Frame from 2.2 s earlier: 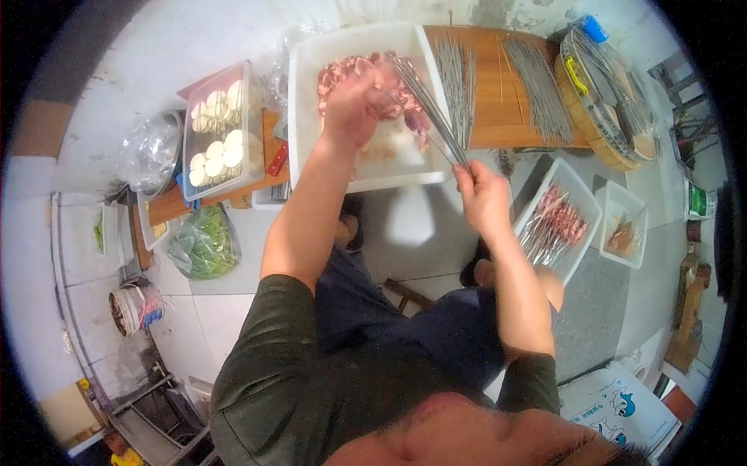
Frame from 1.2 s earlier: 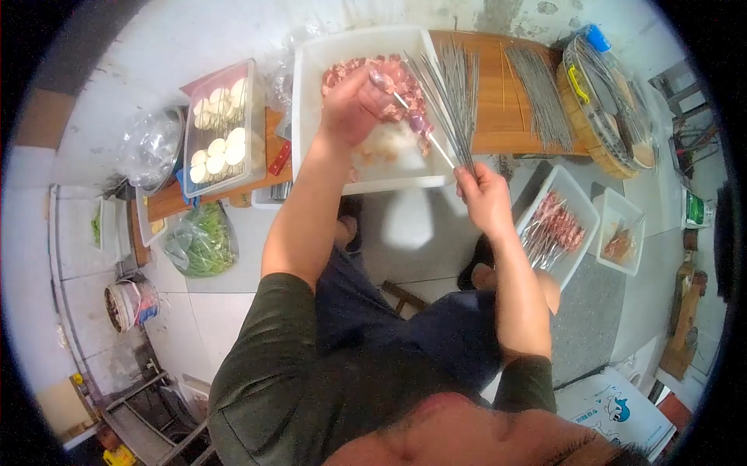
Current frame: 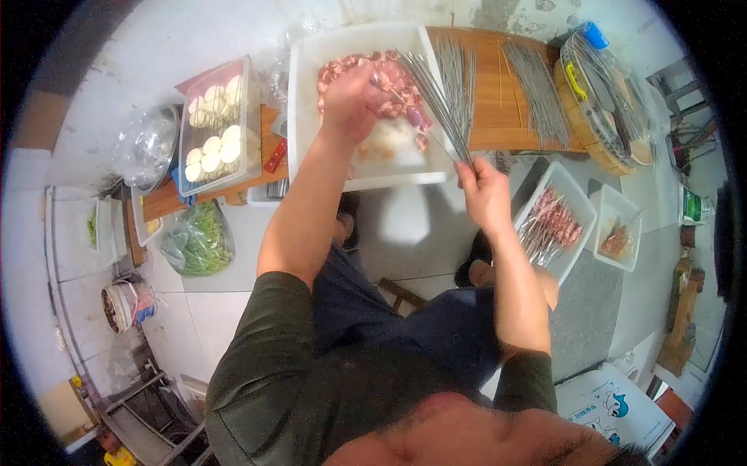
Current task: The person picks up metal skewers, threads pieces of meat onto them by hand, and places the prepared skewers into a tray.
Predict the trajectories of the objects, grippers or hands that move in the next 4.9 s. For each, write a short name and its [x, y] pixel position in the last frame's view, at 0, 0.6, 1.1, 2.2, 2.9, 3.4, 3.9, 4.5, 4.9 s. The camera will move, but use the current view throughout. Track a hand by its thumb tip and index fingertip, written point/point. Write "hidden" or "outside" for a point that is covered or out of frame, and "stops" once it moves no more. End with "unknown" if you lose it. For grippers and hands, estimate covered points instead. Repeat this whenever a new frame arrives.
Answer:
bundle of bare metal skewers: [440, 111] [431, 107] [440, 102] [476, 97] [516, 104] [519, 103] [481, 112] [458, 118] [455, 119]
metal skewer threaded with meat: [414, 116] [409, 113] [414, 109] [443, 96] [481, 84] [485, 81] [451, 113] [432, 123] [428, 125]
chunk of raw meat: [381, 82] [385, 84] [400, 90] [430, 73] [473, 59] [477, 58] hidden hidden hidden
fatty piece of raw meat: hidden hidden hidden hidden hidden [413, 112] [369, 88] [371, 77] [360, 73]
left hand: [366, 65]/[376, 69] [374, 71]/[382, 75] [399, 77]/[405, 82] [410, 97]/[411, 96] [391, 140]/[391, 129] [418, 116]/[415, 109] [364, 75]/[378, 73] [376, 73]/[372, 71] [372, 74]/[363, 61]
right hand: [459, 166]/[467, 176] [452, 162]/[459, 171] [446, 153]/[450, 168] [477, 154]/[476, 164] [511, 153]/[509, 169] [513, 152]/[510, 165] [496, 170]/[498, 183] [479, 176]/[481, 187] [478, 177]/[482, 189]

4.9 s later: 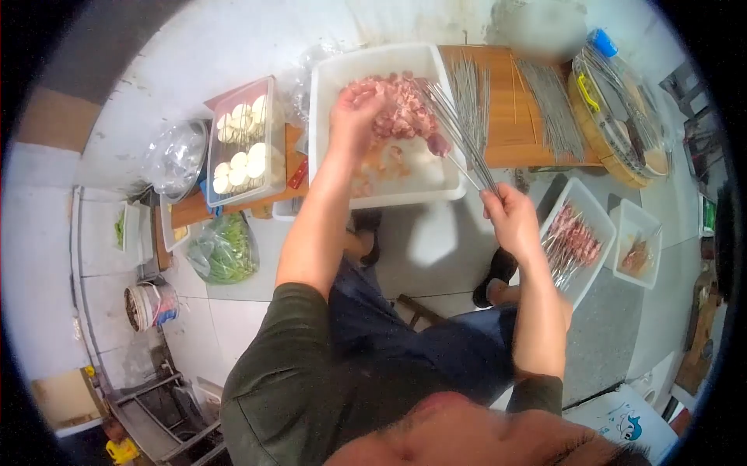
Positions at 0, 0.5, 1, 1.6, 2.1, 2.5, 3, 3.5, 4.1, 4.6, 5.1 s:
bundle of bare metal skewers: [462, 137] [457, 140] [452, 141] [458, 134] [461, 134] [460, 136] [467, 131] [459, 133] [443, 139] [439, 140] [452, 137]
metal skewer threaded with meat: [437, 144] [436, 146] [432, 147] [434, 141] [436, 142] [437, 143] [440, 139] [435, 141] [422, 145] [421, 145] [432, 144]
left hand: [382, 97]/[374, 84] [387, 100]/[387, 87] [377, 91]/[384, 84] [375, 96]/[387, 98] [380, 96]/[382, 93] [383, 97]/[381, 90] [392, 100]/[385, 88] [373, 92]/[378, 85] [370, 92]/[391, 96] [364, 90]/[382, 91] [374, 91]/[385, 94]
right hand: [484, 194]/[490, 206] [482, 197]/[489, 211] [479, 196]/[486, 206] [479, 191]/[484, 202] [480, 190]/[486, 202] [485, 193]/[489, 199] [484, 187]/[490, 199] [478, 192]/[484, 201] [465, 198]/[467, 204] [463, 196]/[470, 204] [478, 194]/[484, 204]

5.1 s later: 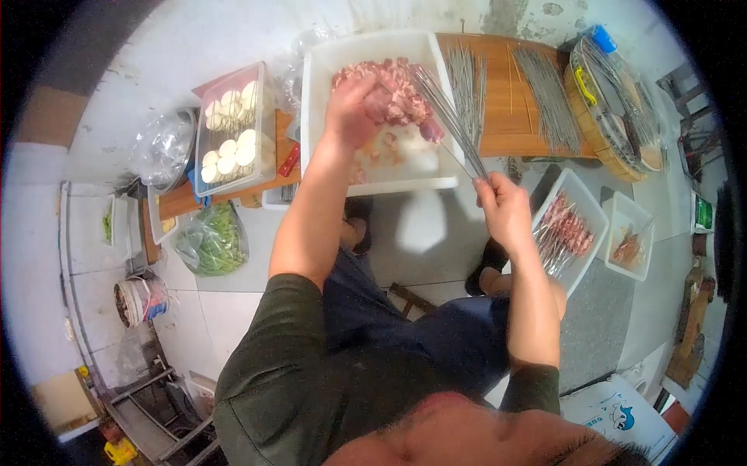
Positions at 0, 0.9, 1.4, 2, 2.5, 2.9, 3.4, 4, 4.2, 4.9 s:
bundle of bare metal skewers: [452, 123] [466, 121] [462, 122] [447, 127] [437, 129] [436, 128] [430, 124] [427, 119] stops
metal skewer threaded with meat: [431, 130] [444, 125] [441, 125] [426, 133] [417, 135] [415, 134] [411, 130] stops
fatty piece of raw meat: [375, 84] [372, 79] [379, 82] [372, 84] [363, 87] [362, 87] [362, 87] [362, 84] stops
left hand: [371, 75]/[383, 78] [381, 79]/[386, 81] [386, 83]/[386, 86] [368, 73]/[385, 72] [351, 72]/[368, 70] [350, 70]/[368, 69] [346, 71]/[359, 69] [353, 74]/[366, 71] stops
right hand: [478, 182]/[483, 193] [492, 180]/[499, 192] [487, 177]/[493, 186] [473, 186]/[480, 198] [463, 186]/[469, 193] [459, 184]/[465, 192] [452, 181]/[456, 186] stops

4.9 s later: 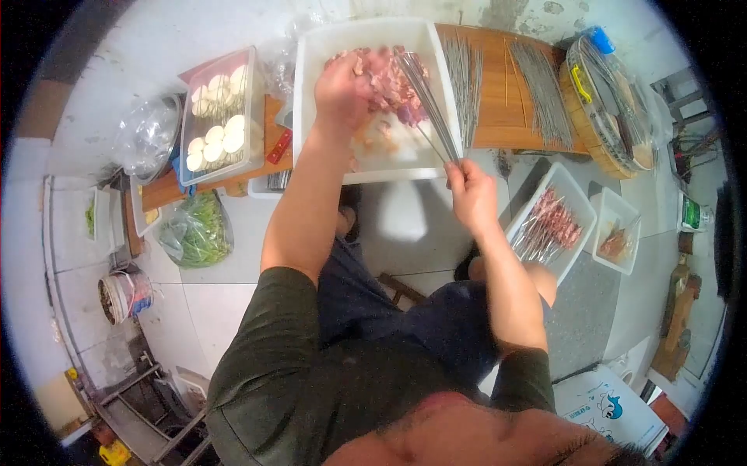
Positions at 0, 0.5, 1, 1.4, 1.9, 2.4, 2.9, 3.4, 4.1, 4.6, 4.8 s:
bundle of bare metal skewers: [430, 107] [430, 108] [429, 103] [433, 100] [435, 97] [437, 96] [442, 96] [436, 95] [438, 103] [612, 202] [579, 223]
metal skewer threaded with meat: [410, 114] [410, 113] [407, 108] [412, 106] [412, 104] [414, 107] [419, 108] [416, 109] [416, 108] [598, 194] [565, 224]
fatty piece of raw meat: [358, 65] [366, 65] [373, 67] [386, 65] [384, 64] [387, 69] [391, 67] [386, 67] [548, 128] [603, 168] hidden
left hand: [353, 55]/[371, 57] [359, 54]/[374, 58] [371, 61]/[375, 63] [386, 67]/[392, 69] [391, 64]/[398, 70] [399, 72]/[404, 76] [413, 83]/[414, 79] [395, 72]/[397, 77] [403, 78]/[413, 84] [394, 66]/[400, 72] [391, 68]/[398, 74]
right hand: [449, 167]/[451, 172] [449, 165]/[452, 172] [445, 161]/[452, 174] [443, 156]/[446, 167] [444, 153]/[447, 168] [445, 152]/[447, 164] [448, 151]/[450, 163] [445, 154]/[446, 165] [444, 158]/[447, 162] [593, 228]/[587, 235] [564, 243]/[560, 247]

